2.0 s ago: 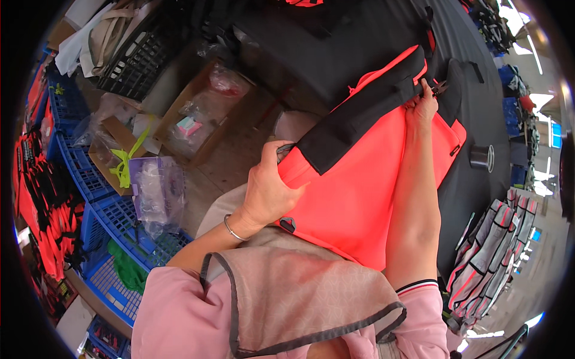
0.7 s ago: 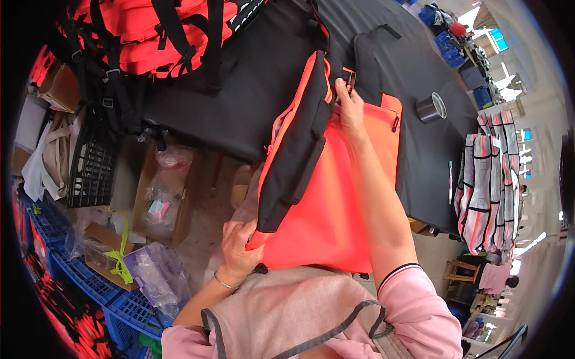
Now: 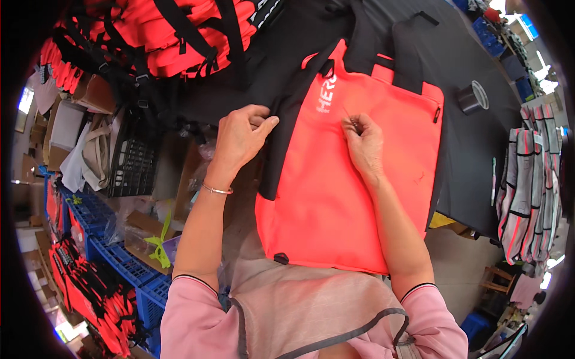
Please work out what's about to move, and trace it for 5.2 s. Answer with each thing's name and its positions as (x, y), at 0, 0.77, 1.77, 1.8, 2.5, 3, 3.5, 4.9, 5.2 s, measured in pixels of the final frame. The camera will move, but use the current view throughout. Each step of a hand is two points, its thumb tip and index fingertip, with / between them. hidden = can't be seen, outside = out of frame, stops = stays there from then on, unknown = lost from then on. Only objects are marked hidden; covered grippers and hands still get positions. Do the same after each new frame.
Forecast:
neon red and black HERO backpack: (350, 171) (356, 167) (371, 152) (373, 151) (407, 174) (402, 176) (387, 166) (379, 169) (383, 175)
small black thread snips: (353, 122) (347, 129) (466, 105) (466, 100) (443, 168) (434, 168) (426, 206) (450, 207) (406, 218)
left hand: (272, 117)/(263, 110) (256, 115)/(262, 116) (402, 33)/(399, 43) (407, 33)/(407, 43) (446, 120)/(436, 115) (403, 201)/(419, 194) (396, 201)/(405, 191) (371, 226)/(380, 226) (364, 225)/(390, 227)
right hand: (341, 124)/(343, 126) (342, 127)/(341, 130) (454, 95)/(449, 99) (456, 91)/(450, 95) (435, 149)/(439, 145) (420, 168)/(413, 175) (426, 211)/(430, 209) (442, 204)/(444, 200) (395, 221)/(399, 223)

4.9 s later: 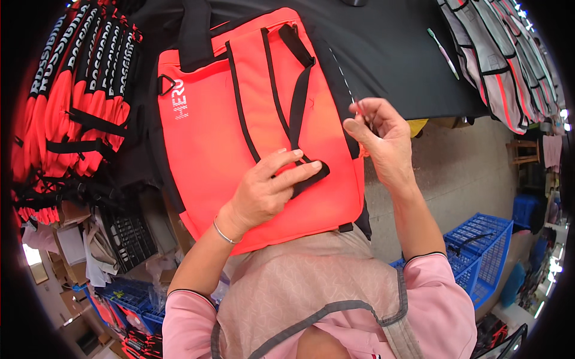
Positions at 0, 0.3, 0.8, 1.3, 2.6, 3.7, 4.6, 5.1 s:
neon red and black HERO backpack: (261, 130) (262, 134) (256, 137) (253, 139) (248, 137) stops
small black thread snips: (364, 115) (328, 157) (306, 161) (382, 184) (311, 173) (306, 166) (302, 173) (330, 144)
left hand: (291, 186)/(299, 182) (279, 190)/(299, 179) (283, 206)/(281, 183) (293, 205)/(284, 181) (277, 182)/(283, 177) (284, 183)/(285, 184) (287, 187)/(285, 189) (285, 189)/(283, 197)
right hand: (348, 118)/(351, 113) (312, 168)/(327, 165) (289, 173)/(292, 172) (355, 193)/(360, 190) (314, 181)/(318, 160) (315, 172)/(317, 161) (318, 179)/(312, 161) (323, 155)/(329, 144)

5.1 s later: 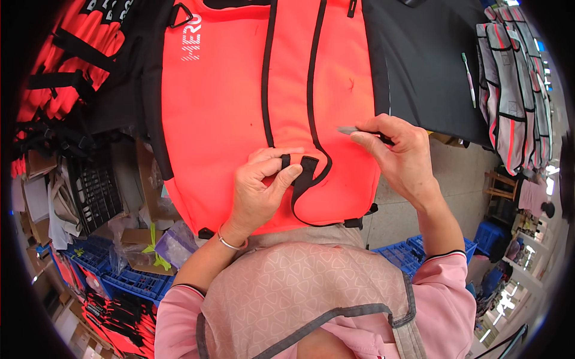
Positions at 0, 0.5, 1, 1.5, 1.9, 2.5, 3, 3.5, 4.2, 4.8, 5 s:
neon red and black HERO backpack: (268, 104) (269, 105) (269, 108) (270, 106) (272, 107) (273, 104) (288, 98) (282, 97) (278, 96) (273, 94) (267, 92)
small black thread snips: (361, 133) (332, 155) (329, 159) (358, 130) (316, 190) (417, 202) (350, 192) (352, 94) (351, 102) (396, 120) (393, 22)
left hand: (301, 169)/(293, 177) (297, 167)/(293, 174) (298, 168)/(286, 182) (294, 169)/(292, 172) (296, 158)/(301, 153) (294, 152)/(298, 148) (319, 177)/(309, 173) (331, 163)/(332, 144) (315, 126)/(318, 143) (331, 197)/(337, 165) (313, 218)/(335, 191)
right hand: (352, 143)/(359, 133) (336, 166)/(348, 155) (339, 167)/(347, 157) (346, 136)/(346, 127) (326, 179)/(321, 165) (392, 210)/(400, 210) (353, 177)/(361, 155) (325, 113)/(324, 106) (326, 125)/(330, 119) (393, 125)/(392, 119) (370, 24)/(375, 9)

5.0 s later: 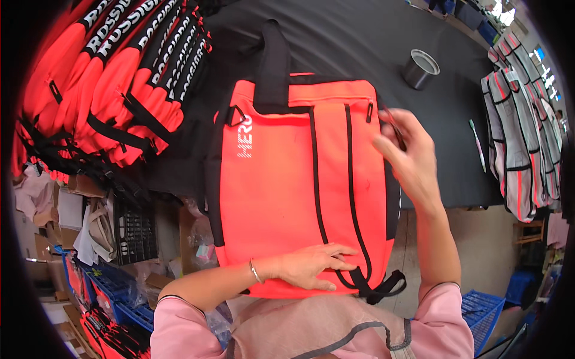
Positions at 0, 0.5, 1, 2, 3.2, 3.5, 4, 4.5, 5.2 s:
neon red and black HERO backpack: (303, 187) (301, 182) (301, 182) (297, 178) (296, 178) (290, 179) (306, 187) (311, 193) (305, 188)
small black thread snips: (394, 130) (316, 102) (296, 70) (274, 84) (271, 47) (297, 114) (335, 156) (320, 194) (330, 220)
left hand: (333, 287)/(354, 267) (262, 135)/(264, 124) (266, 114)/(262, 101) (256, 92)/(256, 113) (251, 102)/(257, 111) (198, 63)/(220, 62) (318, 198)/(320, 178) (316, 230)/(313, 216) (316, 229)/(316, 217)
right hand: (376, 137)/(382, 119) (313, 101)/(319, 99) (292, 72)/(295, 75) (275, 85)/(281, 80) (260, 59)/(266, 52) (283, 120)/(274, 99) (318, 166)/(326, 163) (327, 201)/(315, 202) (333, 225)/(341, 220)

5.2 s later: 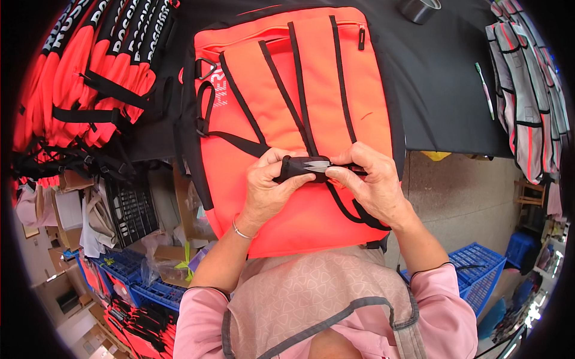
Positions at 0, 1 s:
neon red and black HERO backpack: (292, 130) (295, 153)
small black thread snips: (325, 166) (367, 177)
left hand: (311, 177)/(309, 164) (260, 228)/(267, 222)
right hand: (329, 172)/(338, 165) (345, 180)/(344, 185)

